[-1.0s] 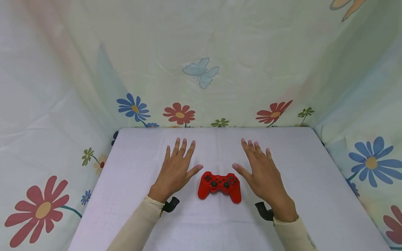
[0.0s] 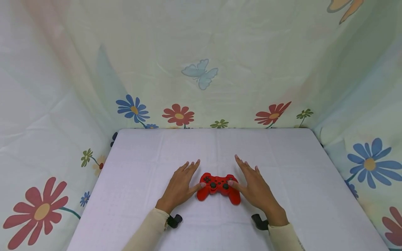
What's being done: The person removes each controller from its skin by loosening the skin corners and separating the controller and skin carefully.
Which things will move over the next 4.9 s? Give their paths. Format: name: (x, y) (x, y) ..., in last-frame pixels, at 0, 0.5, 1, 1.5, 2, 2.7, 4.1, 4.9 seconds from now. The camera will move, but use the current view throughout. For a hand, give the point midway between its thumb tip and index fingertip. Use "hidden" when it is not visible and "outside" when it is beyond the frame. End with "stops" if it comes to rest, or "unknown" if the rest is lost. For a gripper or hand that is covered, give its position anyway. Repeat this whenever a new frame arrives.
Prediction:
left hand: (211, 173) (213, 177) (216, 180) (217, 181) (216, 181) (215, 179) stops
right hand: (241, 171) (239, 175) (236, 180) stops

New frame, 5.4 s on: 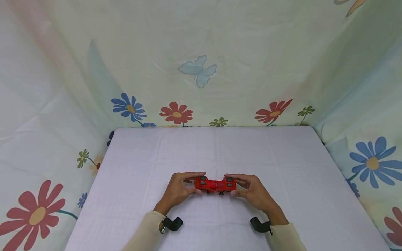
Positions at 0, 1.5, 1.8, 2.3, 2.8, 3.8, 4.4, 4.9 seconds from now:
red game controller in a red silicone skin: (215, 185) (216, 192) stops
left hand: (212, 183) (217, 194) stops
right hand: (237, 185) (236, 194) (234, 194) (234, 195) (235, 196) (238, 196) stops

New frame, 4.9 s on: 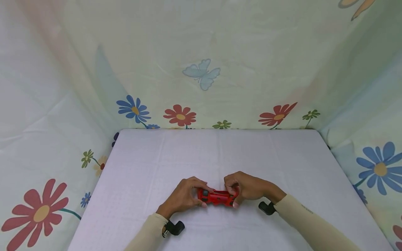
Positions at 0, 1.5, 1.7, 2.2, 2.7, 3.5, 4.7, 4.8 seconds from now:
left hand: (219, 199) (219, 191) (219, 191) (219, 190) (219, 191) (222, 191) (219, 190) (219, 191)
right hand: (243, 201) (244, 199) (244, 200) (248, 199) (243, 192) (236, 194) (237, 196) (237, 197)

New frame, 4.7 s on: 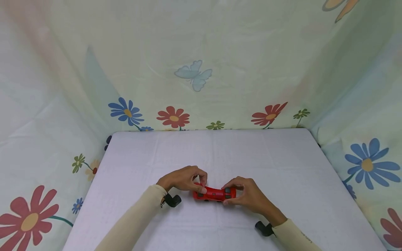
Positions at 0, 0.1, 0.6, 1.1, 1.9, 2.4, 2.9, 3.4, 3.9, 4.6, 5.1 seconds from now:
left hand: (213, 191) (213, 192) (213, 194) (210, 191) (209, 194) (209, 194) (211, 193) (209, 195) (208, 193) (205, 198) (206, 194)
right hand: (231, 196) (232, 197) (232, 199) (231, 195) (231, 193) (231, 192) (231, 190) (231, 191) (231, 190) (232, 191) (231, 186)

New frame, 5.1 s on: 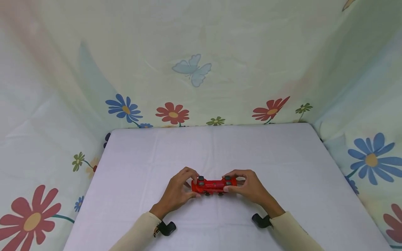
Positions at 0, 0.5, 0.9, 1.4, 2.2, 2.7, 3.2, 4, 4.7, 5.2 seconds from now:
left hand: (207, 191) (207, 190) (206, 180) (207, 180) (206, 183) (204, 183) (207, 178) (215, 175) (218, 177) (218, 178)
right hand: (232, 184) (238, 187) (240, 180) (237, 181) (238, 183) (238, 183) (234, 177) (225, 177) (226, 180) (226, 184)

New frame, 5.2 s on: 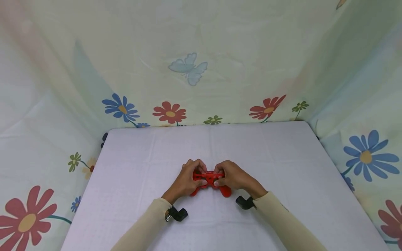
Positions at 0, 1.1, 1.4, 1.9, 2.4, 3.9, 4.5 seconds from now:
left hand: (215, 177) (217, 177) (217, 177) (215, 180) (214, 184) (213, 184) (208, 181)

